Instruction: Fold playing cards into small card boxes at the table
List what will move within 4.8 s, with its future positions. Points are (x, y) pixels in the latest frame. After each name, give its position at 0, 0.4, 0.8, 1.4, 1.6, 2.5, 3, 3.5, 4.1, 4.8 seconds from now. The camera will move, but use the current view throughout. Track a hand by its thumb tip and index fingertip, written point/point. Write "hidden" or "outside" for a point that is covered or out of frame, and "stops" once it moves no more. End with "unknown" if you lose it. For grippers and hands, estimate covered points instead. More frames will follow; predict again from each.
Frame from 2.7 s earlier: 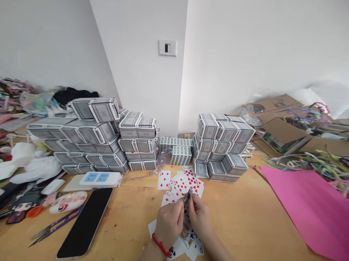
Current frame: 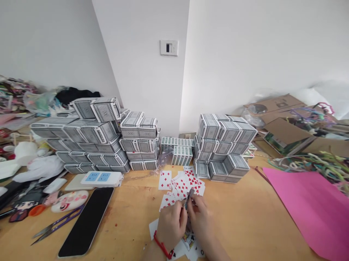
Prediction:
left hand: (183, 209)/(185, 212) (183, 209)/(185, 213) (183, 209)/(185, 211) (184, 209)/(186, 214) (185, 210)/(186, 214) (186, 213)/(188, 217) (187, 214)/(189, 220) (186, 214)/(188, 220) (183, 210)/(185, 217) (181, 206)/(181, 214)

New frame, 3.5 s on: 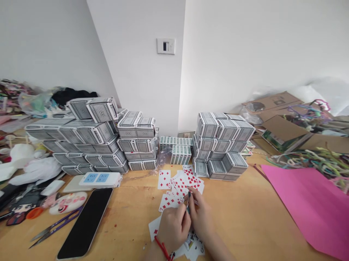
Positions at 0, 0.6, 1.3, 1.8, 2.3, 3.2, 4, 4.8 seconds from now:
queen of hearts playing card: (188, 201) (186, 202) (183, 199) (182, 196) (181, 195) (179, 195) (179, 199) (171, 199)
left hand: (186, 213)/(187, 219) (183, 209)/(184, 216) (181, 205)/(180, 213) (180, 205)/(179, 213) (178, 203)/(178, 211) (174, 198)/(174, 204) (176, 197)/(174, 207) (181, 198)/(178, 194)
right hand: (191, 197)/(187, 192) (191, 195)/(186, 200) (188, 197)/(185, 204) (187, 199)/(184, 193) (187, 199)/(184, 192) (189, 193)/(183, 196) (185, 198)/(187, 201) (177, 203)/(181, 210)

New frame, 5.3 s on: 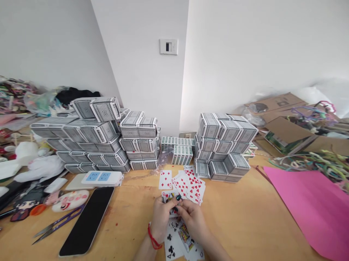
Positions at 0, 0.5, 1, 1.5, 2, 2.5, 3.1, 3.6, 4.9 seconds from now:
queen of hearts playing card: (171, 202) (171, 202) (174, 204) (181, 201) (181, 201) (180, 207) (183, 203) (184, 203) (189, 200)
left hand: (180, 197)/(179, 200) (180, 197)/(179, 203) (182, 196)/(180, 202) (177, 196)/(176, 189) (175, 194)/(178, 192) (177, 195)/(176, 203) (179, 196)/(175, 209) (179, 195)/(180, 193) (186, 204)/(181, 186)
right hand: (177, 206)/(181, 216) (177, 208)/(181, 218) (178, 207)/(183, 217) (184, 198)/(188, 204) (185, 197)/(187, 207) (183, 201)/(185, 209) (187, 197)/(187, 202) (189, 195)/(187, 193) (195, 191)/(193, 188)

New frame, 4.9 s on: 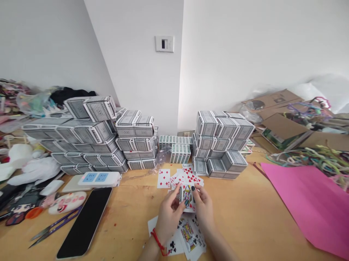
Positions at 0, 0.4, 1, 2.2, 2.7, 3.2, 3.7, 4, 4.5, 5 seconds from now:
queen of hearts playing card: (187, 198) (187, 198) (187, 198) (187, 198) (189, 198) (183, 204) (180, 205) (178, 205) (178, 206) (181, 205)
left hand: (184, 202)/(179, 185) (184, 204)/(179, 184) (183, 204)/(179, 184) (187, 206)/(182, 186) (187, 209)/(183, 188) (176, 194)/(176, 189) (174, 193)/(175, 194) (172, 192)/(172, 192) (171, 192)/(171, 194) (176, 194)/(177, 193)
right hand: (193, 189)/(191, 186) (193, 189)/(191, 186) (193, 189)/(192, 190) (193, 189)/(193, 190) (194, 189)/(194, 190) (188, 192)/(187, 194) (185, 194)/(184, 194) (184, 195)/(182, 194) (183, 196)/(181, 195) (187, 193)/(185, 195)

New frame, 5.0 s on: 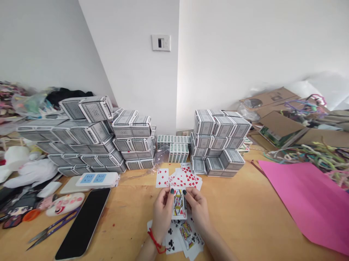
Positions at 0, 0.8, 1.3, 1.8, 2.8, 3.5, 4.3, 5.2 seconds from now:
queen of hearts playing card: (179, 204) (181, 206) (180, 206) (179, 206) (177, 206) (179, 207) (179, 208) (177, 211)
left hand: (174, 193)/(175, 192) (174, 196)/(176, 198) (174, 197)/(176, 198) (173, 197)/(176, 198) (171, 195)/(174, 196) (175, 198)/(176, 197) (176, 197)/(176, 197) (173, 200)/(175, 203)

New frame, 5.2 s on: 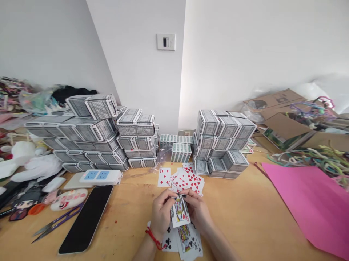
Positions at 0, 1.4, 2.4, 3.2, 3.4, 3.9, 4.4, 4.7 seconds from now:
queen of hearts playing card: (179, 211) (180, 210) (180, 204) stops
left hand: (175, 199)/(177, 202) (177, 200)/(181, 202) (178, 192)/(177, 199) stops
right hand: (184, 196)/(183, 195) (183, 195)/(187, 202) (185, 194)/(183, 199) (183, 195)/(182, 200) (182, 195)/(181, 200) stops

